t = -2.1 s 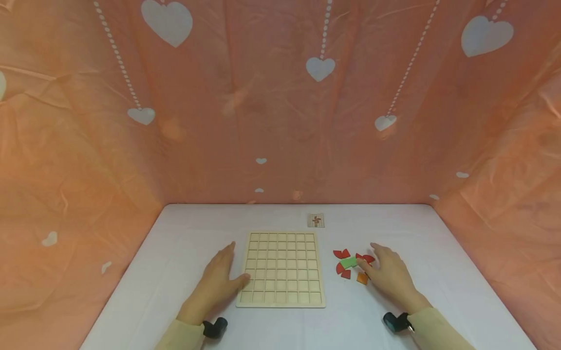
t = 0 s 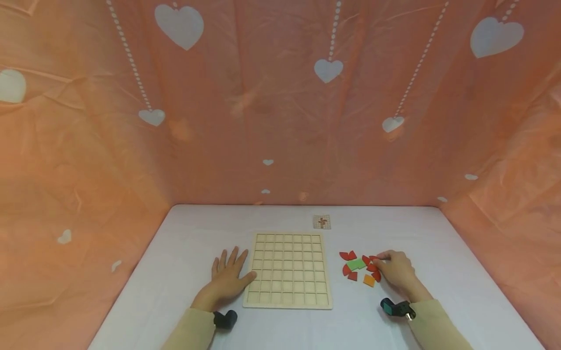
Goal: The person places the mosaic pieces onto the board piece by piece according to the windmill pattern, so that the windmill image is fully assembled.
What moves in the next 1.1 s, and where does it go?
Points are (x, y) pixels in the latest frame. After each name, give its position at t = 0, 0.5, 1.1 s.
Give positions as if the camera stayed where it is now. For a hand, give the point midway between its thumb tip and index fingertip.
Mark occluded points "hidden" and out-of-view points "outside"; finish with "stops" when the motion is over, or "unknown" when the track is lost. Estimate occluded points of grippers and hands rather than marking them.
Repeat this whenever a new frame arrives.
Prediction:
red quarter-circle mosaic piece: (373, 259) (373, 257) (376, 247)
right hand: (372, 261) (372, 261) (374, 249)

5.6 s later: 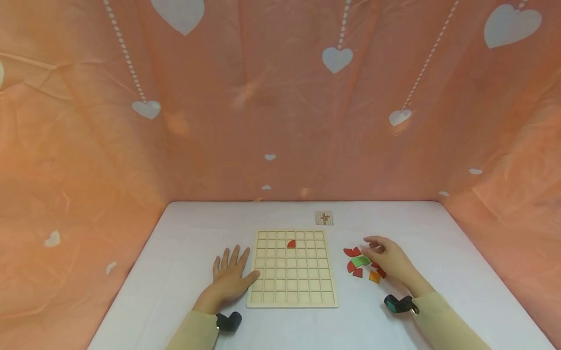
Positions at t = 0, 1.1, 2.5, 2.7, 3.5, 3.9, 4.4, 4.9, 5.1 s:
red quarter-circle mosaic piece: (377, 264) (377, 264) (380, 261) (379, 255) (308, 247) (290, 250) stops
right hand: (359, 246) (371, 262) (372, 263) (372, 256) (306, 247) (287, 250) stops

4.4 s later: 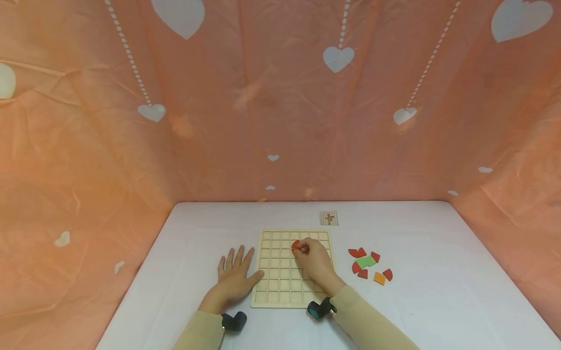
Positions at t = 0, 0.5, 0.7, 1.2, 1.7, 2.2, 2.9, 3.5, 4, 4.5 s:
right hand: (291, 251) (292, 252) (293, 251) (302, 248) (335, 248) (358, 253) (381, 265) (383, 271) stops

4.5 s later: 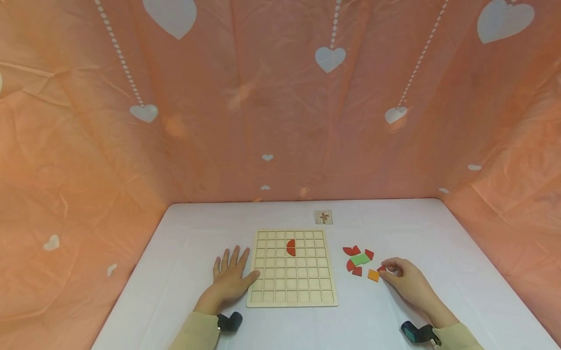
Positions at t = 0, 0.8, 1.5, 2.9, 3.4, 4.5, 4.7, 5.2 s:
red quarter-circle mosaic piece: (382, 269) (383, 268) (379, 258) (300, 251) stops
right hand: (377, 271) (376, 271) (372, 260) (294, 250) (294, 252) (336, 241) (348, 243) (364, 249)

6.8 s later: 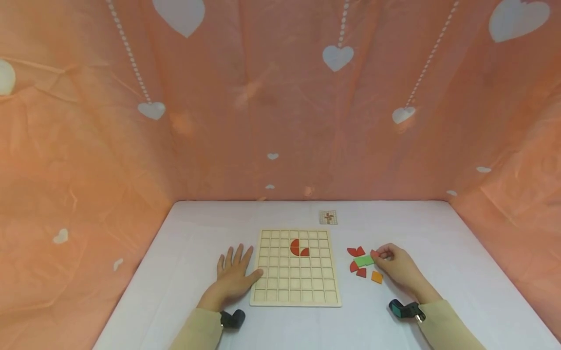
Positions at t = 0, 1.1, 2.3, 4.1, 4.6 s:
red quarter-circle mosaic piece: (374, 254) (378, 250) (366, 250) (324, 257) (321, 257)
right hand: (370, 257) (374, 255) (359, 254) (319, 257) (317, 255)

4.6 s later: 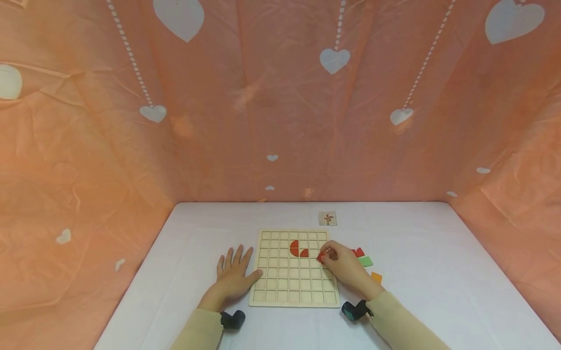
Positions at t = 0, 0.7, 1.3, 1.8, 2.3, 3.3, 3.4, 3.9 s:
right hand: (317, 256) (309, 250) (309, 253) (312, 248) (345, 243) (353, 252) stops

